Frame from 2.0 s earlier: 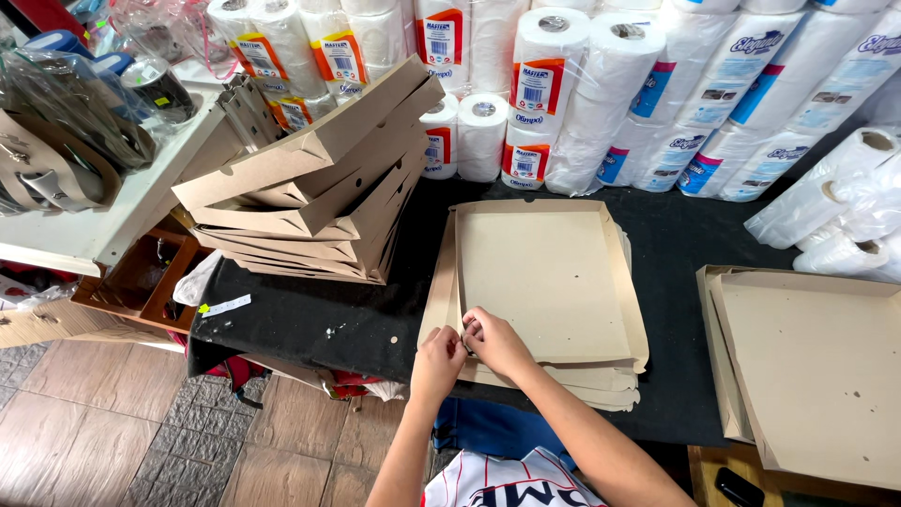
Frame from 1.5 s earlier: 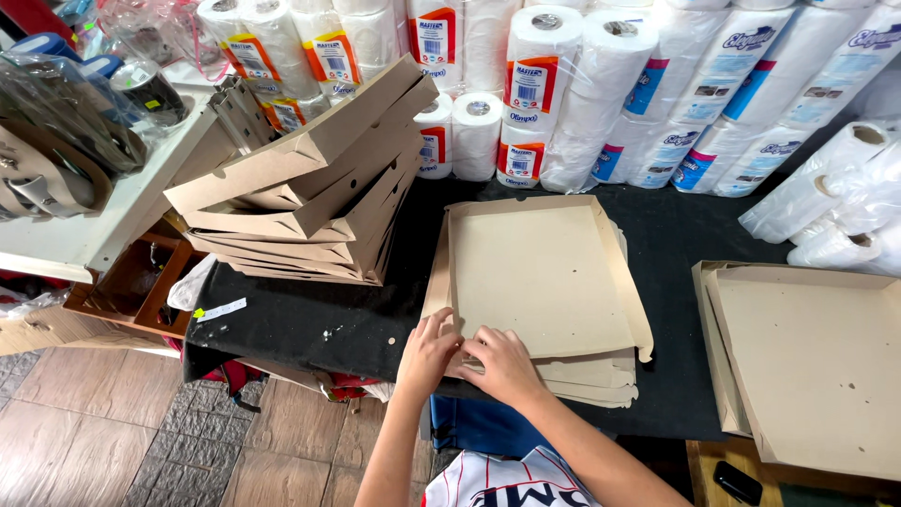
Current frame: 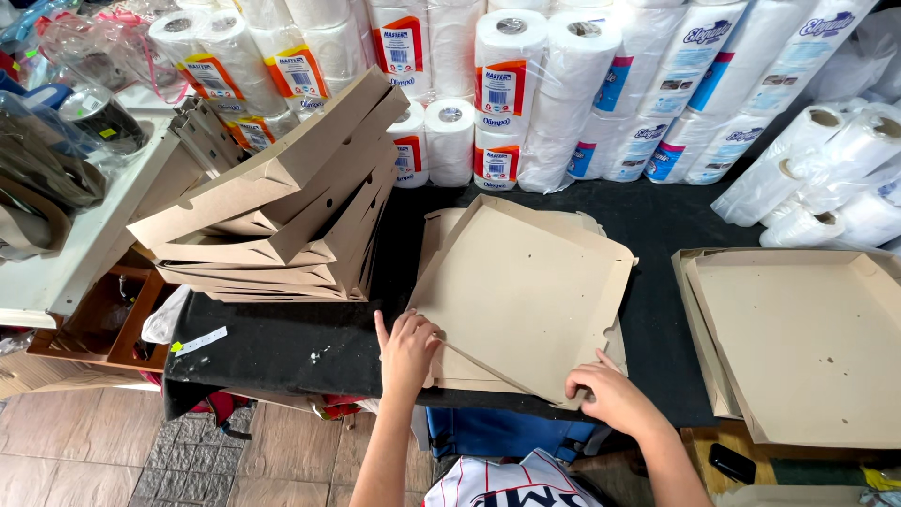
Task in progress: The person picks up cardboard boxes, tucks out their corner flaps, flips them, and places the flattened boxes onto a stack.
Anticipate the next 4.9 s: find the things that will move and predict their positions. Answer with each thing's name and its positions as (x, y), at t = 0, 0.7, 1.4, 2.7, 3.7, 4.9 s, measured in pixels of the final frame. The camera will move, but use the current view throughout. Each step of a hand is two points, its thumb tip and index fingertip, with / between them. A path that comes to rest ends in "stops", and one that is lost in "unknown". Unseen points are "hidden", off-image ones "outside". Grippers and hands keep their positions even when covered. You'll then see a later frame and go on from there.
brown cardboard box tray: (518, 299) (526, 279) (533, 279) (532, 290) (511, 284) (503, 279)
left hand: (436, 343)/(434, 335) (493, 380)/(488, 373) (487, 371)/(484, 373) (468, 346)/(465, 342) (509, 400)/(502, 389) (527, 378)/(525, 379)
right hand: (588, 397)/(576, 402) (518, 386)/(509, 366) (513, 391)/(502, 389) (570, 409)/(581, 401) (539, 376)/(535, 359) (557, 379)/(552, 373)

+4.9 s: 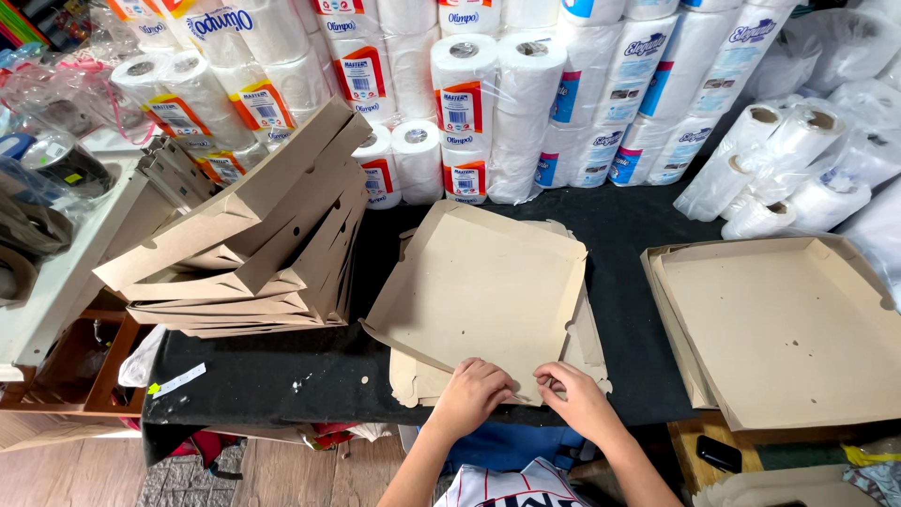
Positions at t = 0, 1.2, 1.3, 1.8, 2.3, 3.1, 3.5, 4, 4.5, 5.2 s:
brown cardboard box tray: (479, 293) (477, 367) (495, 373) (595, 347) (485, 311) (484, 313) (492, 309) stops
left hand: (509, 390)/(508, 391) (449, 422)/(437, 398) (416, 413)/(380, 387) (400, 370)/(405, 342) (396, 352)/(393, 369) (466, 343)/(446, 316) (479, 301)/(461, 278) (484, 296)/(462, 254) (505, 312)/(514, 293) (625, 402)/(644, 392)
right hand: (539, 389)/(534, 383) (601, 378)/(592, 355) (627, 381)/(611, 358) (640, 368)/(642, 370) (592, 346)/(609, 320) (548, 347)/(563, 324) (530, 319)/(549, 298) (524, 300)/(547, 277) (542, 347)/(552, 326) (673, 427)/(684, 408)

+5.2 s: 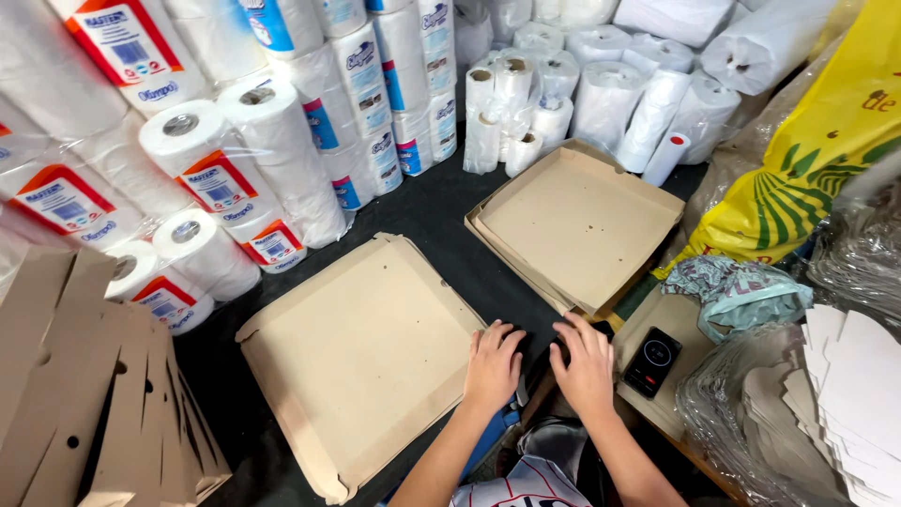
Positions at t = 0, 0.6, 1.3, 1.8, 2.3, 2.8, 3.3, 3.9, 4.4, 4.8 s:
brown cardboard box tray: (577, 225) (585, 222) (572, 188) (514, 192) (401, 291) (369, 341) (372, 343) (376, 335) (385, 328) (378, 335)
left hand: (516, 353)/(524, 335) (575, 312)/(582, 300) (561, 295)/(566, 301) (511, 319)/(521, 323) (479, 354)/(488, 353) (460, 365)/(457, 372) (467, 380)/(462, 375) (392, 424)/(386, 422) (424, 410)/(424, 419) (419, 432)/(421, 434)
right hand: (556, 347)/(554, 328) (592, 311)/(588, 307) (573, 320)/(571, 308) (535, 336)/(526, 327) (504, 351)/(495, 350) (464, 357)/(454, 339) (484, 348)/(469, 328) (489, 319)/(483, 312) (429, 419)/(419, 415) (437, 381)/(446, 387)

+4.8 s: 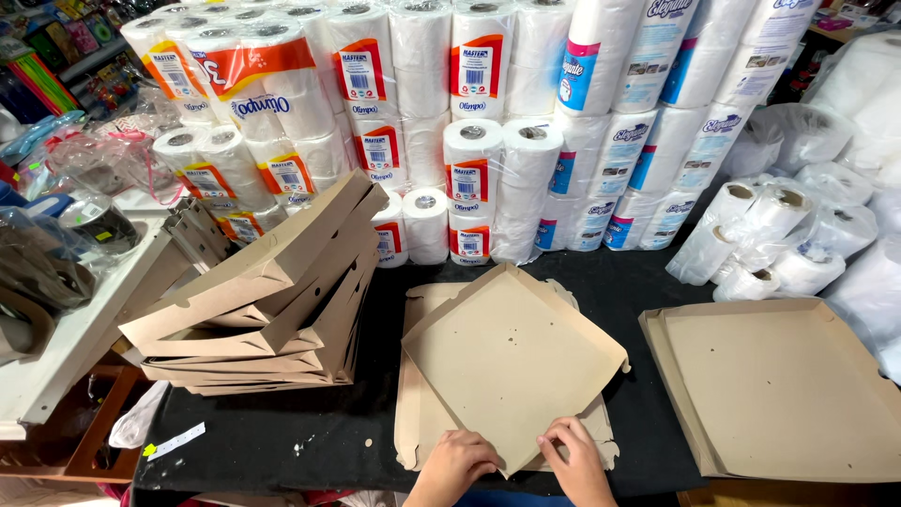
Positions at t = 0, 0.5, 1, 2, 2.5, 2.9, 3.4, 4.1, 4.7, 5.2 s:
left hand: (499, 466)/(499, 469) (501, 457)/(494, 459) (461, 430)/(468, 424) (491, 468)/(500, 469) (504, 462)/(502, 466) (520, 468)/(498, 452) (466, 453)/(479, 431) (520, 465)/(521, 458) (492, 469)/(509, 474) (505, 467)/(508, 467)
right hand: (539, 435)/(544, 447) (508, 461)/(513, 470) (572, 443)/(578, 469) (515, 459)/(517, 448) (527, 478)/(527, 461) (557, 452)/(559, 463) (581, 426)/(579, 425) (537, 469)/(532, 464) (573, 430)/(572, 426) (530, 485)/(521, 473)

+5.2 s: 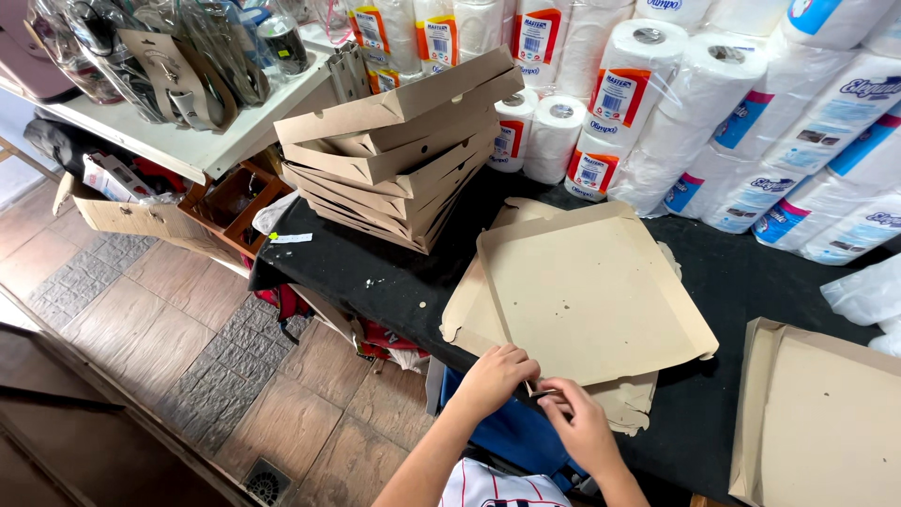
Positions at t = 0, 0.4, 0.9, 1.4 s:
right hand: (541, 399)/(538, 387) (529, 399)/(526, 390) (542, 398)/(540, 389) (556, 391)/(556, 397)

